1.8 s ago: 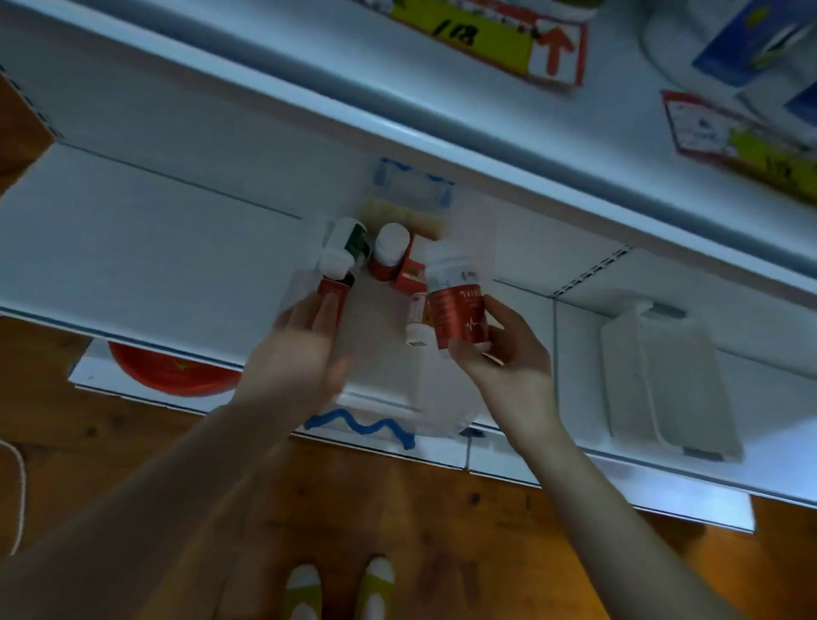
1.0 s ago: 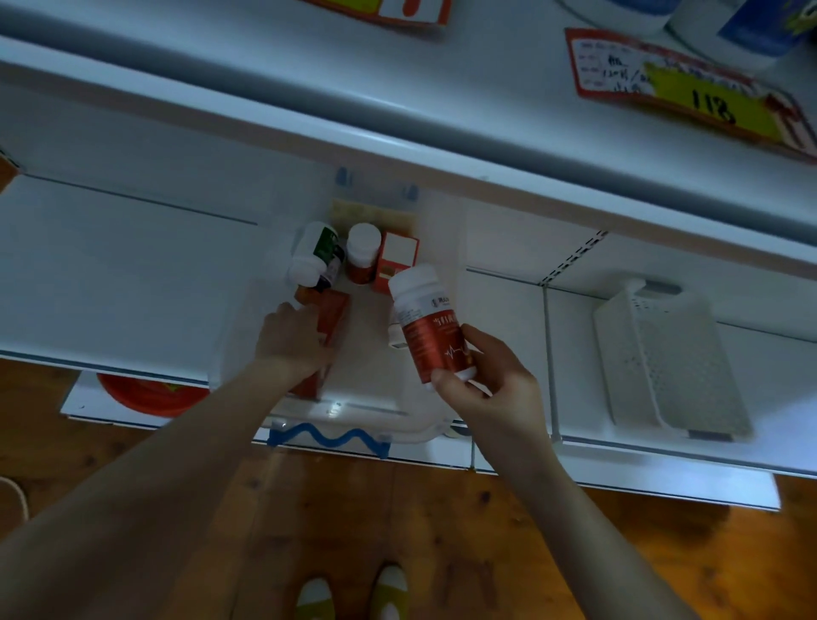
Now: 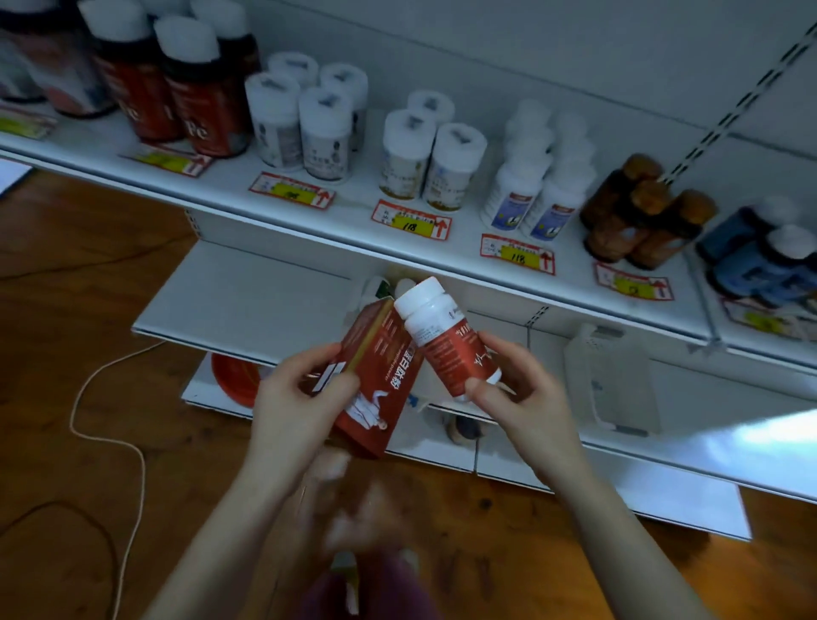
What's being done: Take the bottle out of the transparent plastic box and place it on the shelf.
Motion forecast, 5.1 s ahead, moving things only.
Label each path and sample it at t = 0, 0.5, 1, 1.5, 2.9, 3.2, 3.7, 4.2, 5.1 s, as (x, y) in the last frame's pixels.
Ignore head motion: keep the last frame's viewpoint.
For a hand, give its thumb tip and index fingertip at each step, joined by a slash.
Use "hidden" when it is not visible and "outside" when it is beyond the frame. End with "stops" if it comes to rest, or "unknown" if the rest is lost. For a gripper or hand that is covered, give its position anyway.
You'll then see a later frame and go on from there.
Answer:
white bottle with red label: (448, 339) (577, 330) outside outside outside outside outside outside outside
long dark red carton: (374, 377) (501, 332) outside outside outside outside outside outside outside
left hand: (352, 371)/(347, 341) (498, 335)/(476, 262) outside outside outside outside outside outside outside
right hand: (461, 383)/(473, 336) (559, 358)/(580, 306) outside outside outside outside outside outside outside

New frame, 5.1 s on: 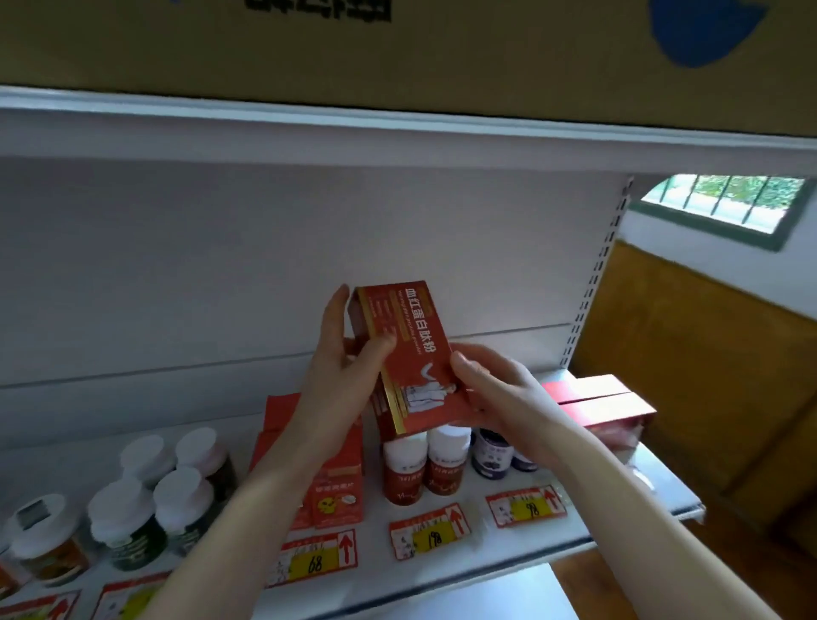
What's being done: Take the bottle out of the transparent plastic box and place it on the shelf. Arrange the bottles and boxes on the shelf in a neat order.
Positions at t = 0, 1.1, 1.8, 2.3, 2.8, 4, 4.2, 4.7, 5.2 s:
long dark red carton: (408, 359) (632, 338) (582, 372) (588, 375) (588, 375) hidden hidden hidden hidden
left hand: (391, 325)/(355, 273) (647, 478)/(609, 449) (613, 510)/(576, 466) (620, 505)/(573, 477) (539, 579)/(506, 537) unknown
right hand: (450, 359)/(433, 355) (631, 327)/(619, 309) (590, 370)/(577, 365) (592, 352)/(576, 348) (441, 378)/(422, 370) outside outside outside outside

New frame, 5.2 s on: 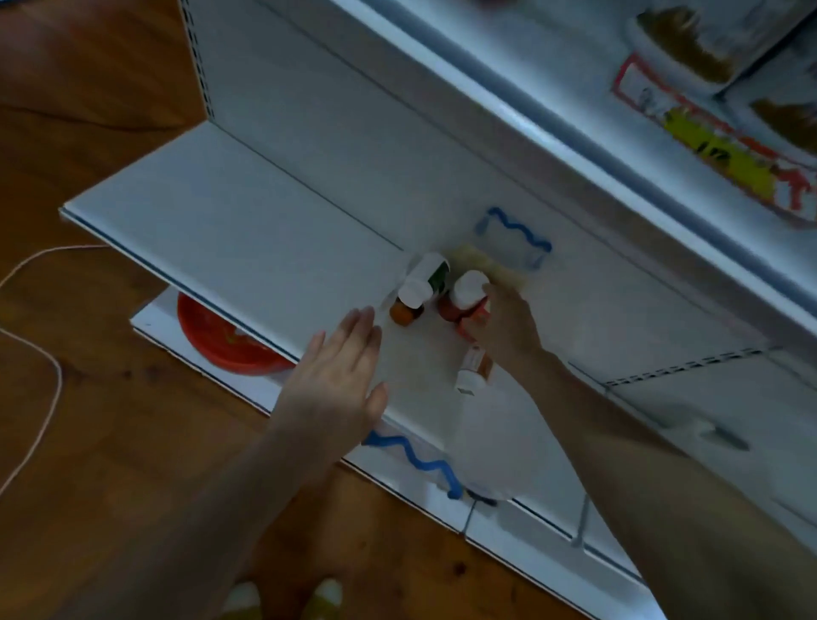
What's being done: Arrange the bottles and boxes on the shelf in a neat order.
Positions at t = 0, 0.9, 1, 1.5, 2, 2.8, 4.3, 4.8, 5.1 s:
white bottle with red label: (463, 295) (491, 340) (505, 366) (504, 409) (506, 440) hidden hidden hidden outside
white bottle with green label: (425, 280) (425, 280) (425, 280) (435, 279) (445, 320) hidden hidden hidden hidden
left hand: (380, 378)/(365, 333) (413, 357)/(404, 321) (437, 326)/(426, 295) (430, 305)/(418, 278) (434, 324)/(414, 317) unknown
right hand: (460, 319)/(472, 296) (496, 343)/(510, 306) (503, 370)/(516, 329) (503, 412)/(515, 360) (502, 452)/(522, 397) unknown

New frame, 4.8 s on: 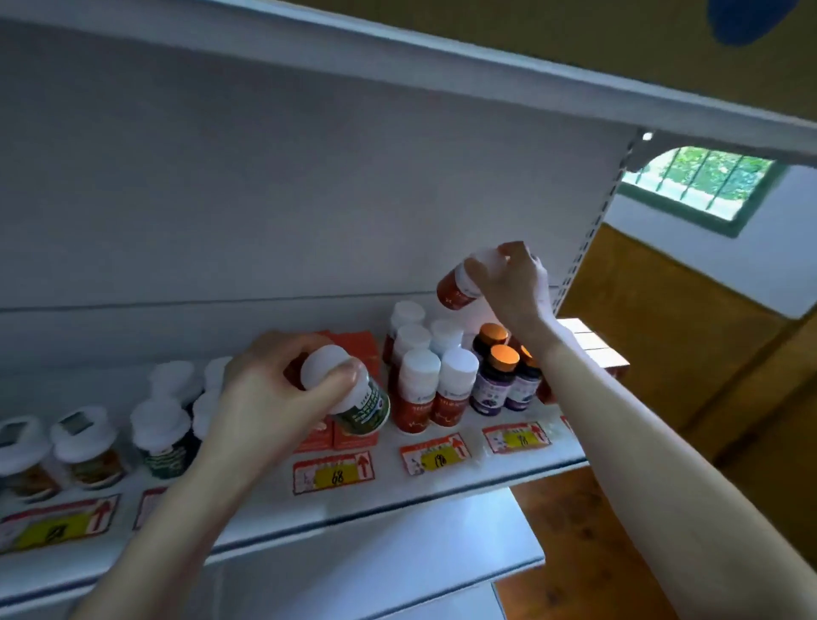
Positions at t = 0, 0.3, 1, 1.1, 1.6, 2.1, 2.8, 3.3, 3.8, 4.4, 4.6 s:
white bottle with red label: (468, 280) (446, 301) (435, 314) (435, 314) (435, 314) (435, 314) (435, 314) (435, 314) hidden hidden hidden
white bottle with green label: (349, 391) (362, 395) (362, 374) (371, 369) (325, 360) (220, 385) (158, 310) (160, 356) (161, 375) (152, 372) (152, 372)
left hand: (355, 370)/(350, 363) (358, 374)/(353, 363) (342, 337)/(342, 339) (340, 327)/(347, 333) (292, 320)/(287, 321) (226, 404)/(203, 334) (132, 541)/(132, 500) (140, 547)/(145, 511) (136, 541)/(135, 503) outside outside
right hand: (470, 257)/(498, 246) (434, 279)/(454, 270) (422, 298)/(429, 279) (420, 281)/(418, 273) (339, 378)/(337, 346) (206, 337)/(208, 312) (165, 283)/(175, 263) (165, 347)/(172, 328) (160, 343)/(185, 328) outside outside

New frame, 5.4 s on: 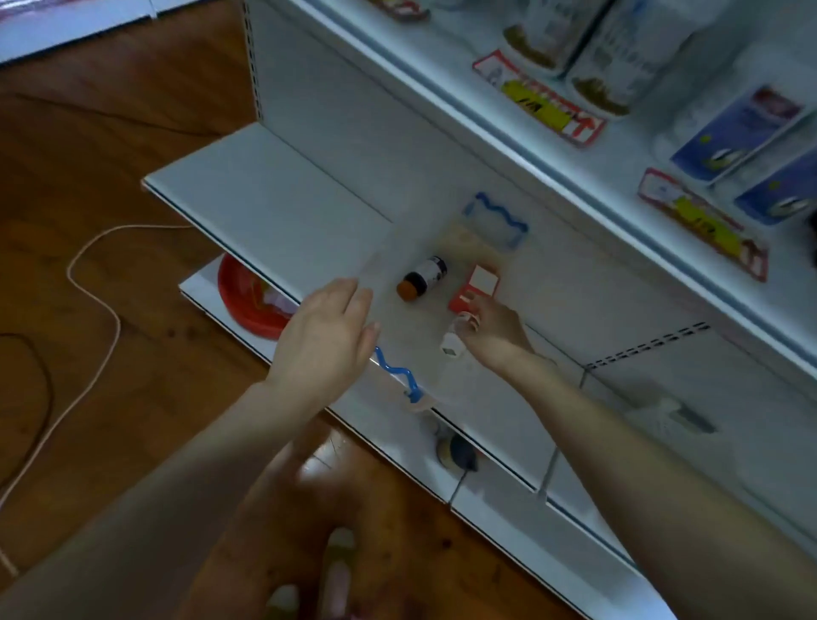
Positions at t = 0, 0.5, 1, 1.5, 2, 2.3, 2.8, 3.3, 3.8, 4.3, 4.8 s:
small white bottle with orange label: (457, 336) (453, 322) (452, 323) (444, 303) (525, 365) (557, 369) (553, 373) (605, 481) outside hidden hidden
small red carton with yellow cartoon: (475, 290) (475, 290) (475, 290) (475, 290) (475, 290) (477, 291) (458, 295) (453, 360) (650, 394) outside hidden
left hand: (370, 325)/(352, 314) (385, 285)/(372, 246) (383, 293)/(368, 270) (385, 293)/(368, 264) (470, 303)/(465, 285) (481, 303)/(485, 266) (472, 307)/(457, 269) (482, 374)/(449, 317) (779, 469)/(744, 308) unknown
right hand: (458, 319)/(461, 307) (434, 327)/(460, 315) (437, 319)/(455, 317) (447, 308)/(455, 304) (535, 374)/(559, 359) (566, 376)/(594, 366) (564, 380)/(591, 370) (656, 473)/(675, 455) outside unknown

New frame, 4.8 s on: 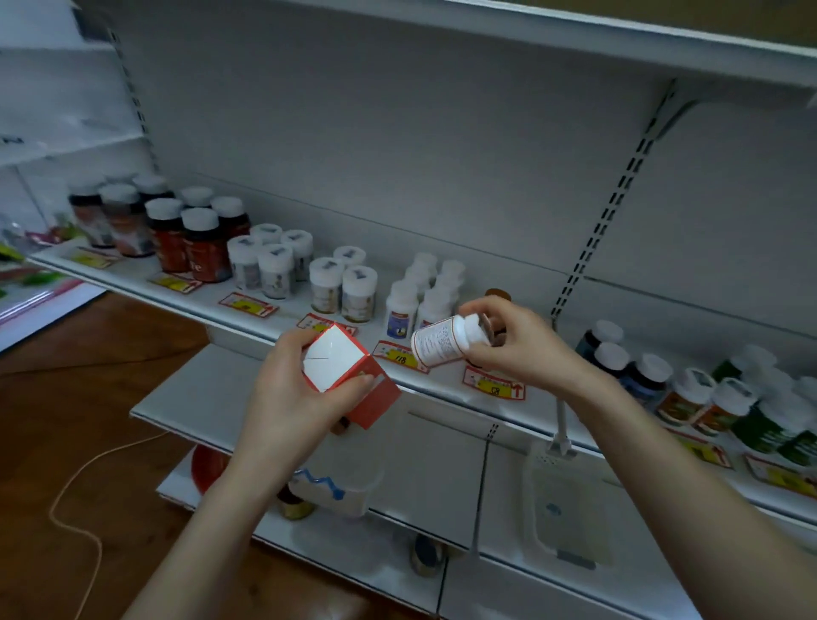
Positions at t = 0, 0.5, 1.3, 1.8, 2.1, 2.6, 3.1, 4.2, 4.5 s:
small white bottle with orange label: (451, 339) (631, 353) (740, 323) (696, 356) (684, 364) stops
small red carton with yellow cartoon: (350, 375) (481, 365) (625, 366) (621, 364) (633, 359) (644, 349) (726, 323) outside outside
left hand: (378, 378)/(334, 335) (509, 380)/(482, 326) (663, 359)/(608, 319) (641, 350)/(607, 320) (675, 351)/(619, 318) (657, 326)/(632, 326) (736, 300)/(679, 310) outside outside
right hand: (464, 344)/(454, 310) (657, 329)/(674, 369) (754, 287)/(757, 303) (681, 333)/(691, 335) (670, 348)/(680, 347) (687, 328)/(689, 322) (776, 318)/(757, 308) outside outside

